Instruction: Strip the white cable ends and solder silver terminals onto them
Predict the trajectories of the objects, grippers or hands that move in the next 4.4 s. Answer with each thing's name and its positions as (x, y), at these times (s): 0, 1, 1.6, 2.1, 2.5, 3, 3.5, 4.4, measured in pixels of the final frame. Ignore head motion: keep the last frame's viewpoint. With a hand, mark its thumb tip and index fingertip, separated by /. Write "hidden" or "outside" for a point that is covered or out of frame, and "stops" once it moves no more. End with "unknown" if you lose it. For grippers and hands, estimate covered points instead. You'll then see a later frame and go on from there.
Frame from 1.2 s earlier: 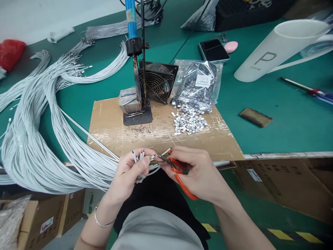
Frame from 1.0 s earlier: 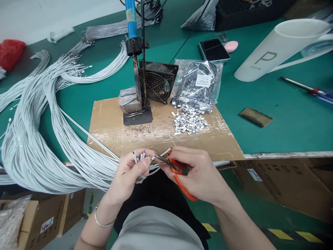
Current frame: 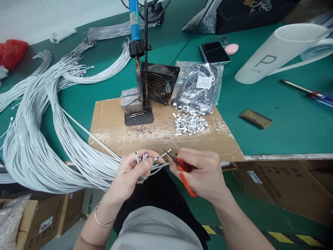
orange-handled scissors: (181, 168) (206, 160) (189, 173) (180, 171) (180, 171) (182, 171) (180, 171) (177, 171)
left hand: (153, 156)/(161, 162) (153, 154)/(163, 157) (159, 154)/(159, 158) (162, 156)/(157, 159) (161, 157)/(155, 161) (158, 156)/(154, 159) stops
right hand: (170, 158)/(192, 174) (179, 151)/(182, 158) (171, 163)/(185, 174) (167, 163)/(187, 178) (169, 163)/(194, 182) (173, 163)/(190, 179) (172, 164)/(192, 180) (174, 163)/(188, 179)

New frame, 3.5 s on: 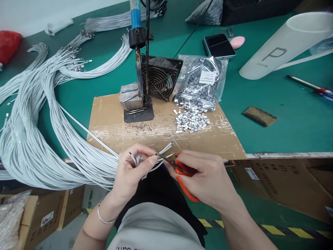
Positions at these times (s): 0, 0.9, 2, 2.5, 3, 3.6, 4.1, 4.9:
orange-handled scissors: (181, 169) (177, 169) (208, 159) (199, 162) (186, 164) (175, 166) (174, 167) (173, 169)
left hand: (159, 155)/(155, 158) (157, 154)/(154, 156) (156, 154)/(155, 158) (157, 157)/(155, 158) (150, 149)/(153, 157) stops
right hand: (172, 162)/(192, 178) (174, 161)/(189, 178) (190, 146)/(194, 168) (180, 148)/(188, 169) (168, 151)/(177, 167) (169, 160)/(185, 175) (164, 160)/(180, 172) (167, 161)/(185, 176)

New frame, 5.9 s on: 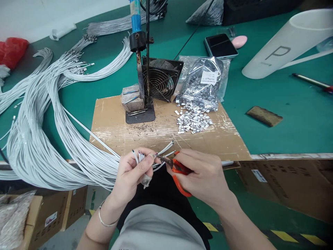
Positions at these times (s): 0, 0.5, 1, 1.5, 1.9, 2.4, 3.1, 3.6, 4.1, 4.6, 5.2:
orange-handled scissors: (176, 167) (174, 166) (208, 155) (184, 161) (215, 143) (183, 171) (186, 170) (186, 169) (186, 169) (188, 168) (190, 169)
left hand: (153, 153)/(157, 159) (154, 151)/(158, 158) (151, 155)/(154, 164) (157, 161)/(155, 166) (153, 156)/(156, 166) (154, 156)/(157, 157) (156, 159)/(157, 159) (158, 158)/(159, 160) (159, 159)/(158, 161) (158, 159)/(158, 160) (156, 156)/(159, 162)
right hand: (173, 159)/(185, 175) (171, 156)/(180, 175) (188, 144)/(191, 158) (158, 159)/(158, 164) (183, 138)/(187, 159) (163, 162)/(175, 172) (169, 161)/(176, 172) (166, 161)/(175, 169) (166, 163)/(176, 171) (171, 159)/(180, 171) (172, 158)/(183, 171)

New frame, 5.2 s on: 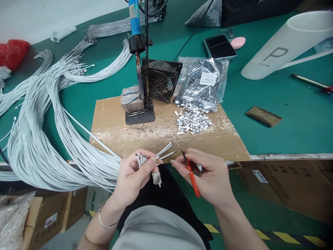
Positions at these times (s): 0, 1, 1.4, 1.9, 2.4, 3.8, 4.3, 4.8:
orange-handled scissors: (189, 169) (211, 170) (191, 177) (185, 178) (188, 177) (195, 178) stops
small bunch of white cables: (143, 162) (145, 157) (144, 157) (142, 156) (143, 157) (148, 159) (146, 158) (150, 155)
left hand: (156, 157)/(158, 162) (154, 156)/(151, 158) (154, 155)/(154, 157) (151, 154)/(153, 157) (152, 156)/(154, 160) (160, 160)/(156, 163) (157, 159)/(159, 162) (153, 154)/(154, 151)
right hand: (172, 158)/(182, 172) (186, 158)/(191, 169) (170, 169)/(183, 181) (164, 170)/(180, 182) (168, 168)/(180, 180) (174, 166)/(190, 180) stops

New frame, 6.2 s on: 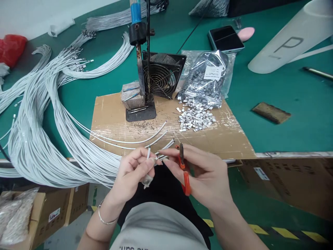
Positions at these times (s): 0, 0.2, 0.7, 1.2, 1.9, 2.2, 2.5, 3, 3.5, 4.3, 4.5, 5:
orange-handled scissors: (183, 167) (184, 170) (198, 163) (179, 171) (179, 170) (179, 169) (196, 164) (184, 162) (202, 154) (184, 171) (186, 172) (187, 172)
small bunch of white cables: (149, 158) (149, 158) (147, 159) (146, 160) (146, 160) (147, 160) (148, 157) (152, 163) (151, 163) (152, 165) stops
left hand: (154, 157)/(155, 163) (155, 160)/(155, 166) (155, 161)/(160, 163) (154, 159)/(158, 160) (154, 161)/(157, 160) (155, 161)/(159, 161) (155, 156)/(164, 159) (162, 161)/(159, 167) (160, 159)/(162, 165) (159, 166)/(162, 164) (160, 168)/(164, 164) (161, 167)/(166, 165)
right hand: (165, 159)/(159, 155) (165, 160)/(161, 169) (174, 154)/(176, 161) (170, 164)/(188, 177) (173, 162)/(188, 177) (174, 160)/(190, 178) (179, 151)/(203, 173) (159, 159)/(160, 161) (176, 147)/(187, 163) (176, 165)/(191, 176) (180, 166)/(199, 177) (183, 166)/(203, 176)

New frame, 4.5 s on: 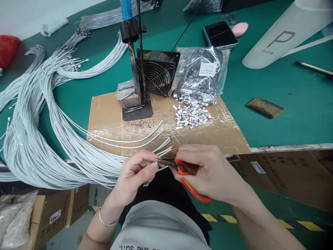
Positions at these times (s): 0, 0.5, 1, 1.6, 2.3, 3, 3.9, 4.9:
orange-handled scissors: (183, 169) (184, 170) (182, 168) (182, 170) (186, 168) (183, 163) (180, 171) (177, 172)
left hand: (156, 166)/(160, 162) (157, 165)/(162, 163) (156, 163)/(158, 162) (157, 165)/(158, 162) (159, 164)/(161, 165) (153, 158)/(154, 163) (163, 162)/(162, 162) (160, 161)/(161, 167)
right hand: (176, 164)/(195, 173) (180, 164)/(199, 173) (174, 164)/(195, 171) (175, 165)/(197, 172) (178, 157)/(200, 174) (159, 155)/(158, 159) (174, 166)/(189, 174) (176, 166)/(190, 174)

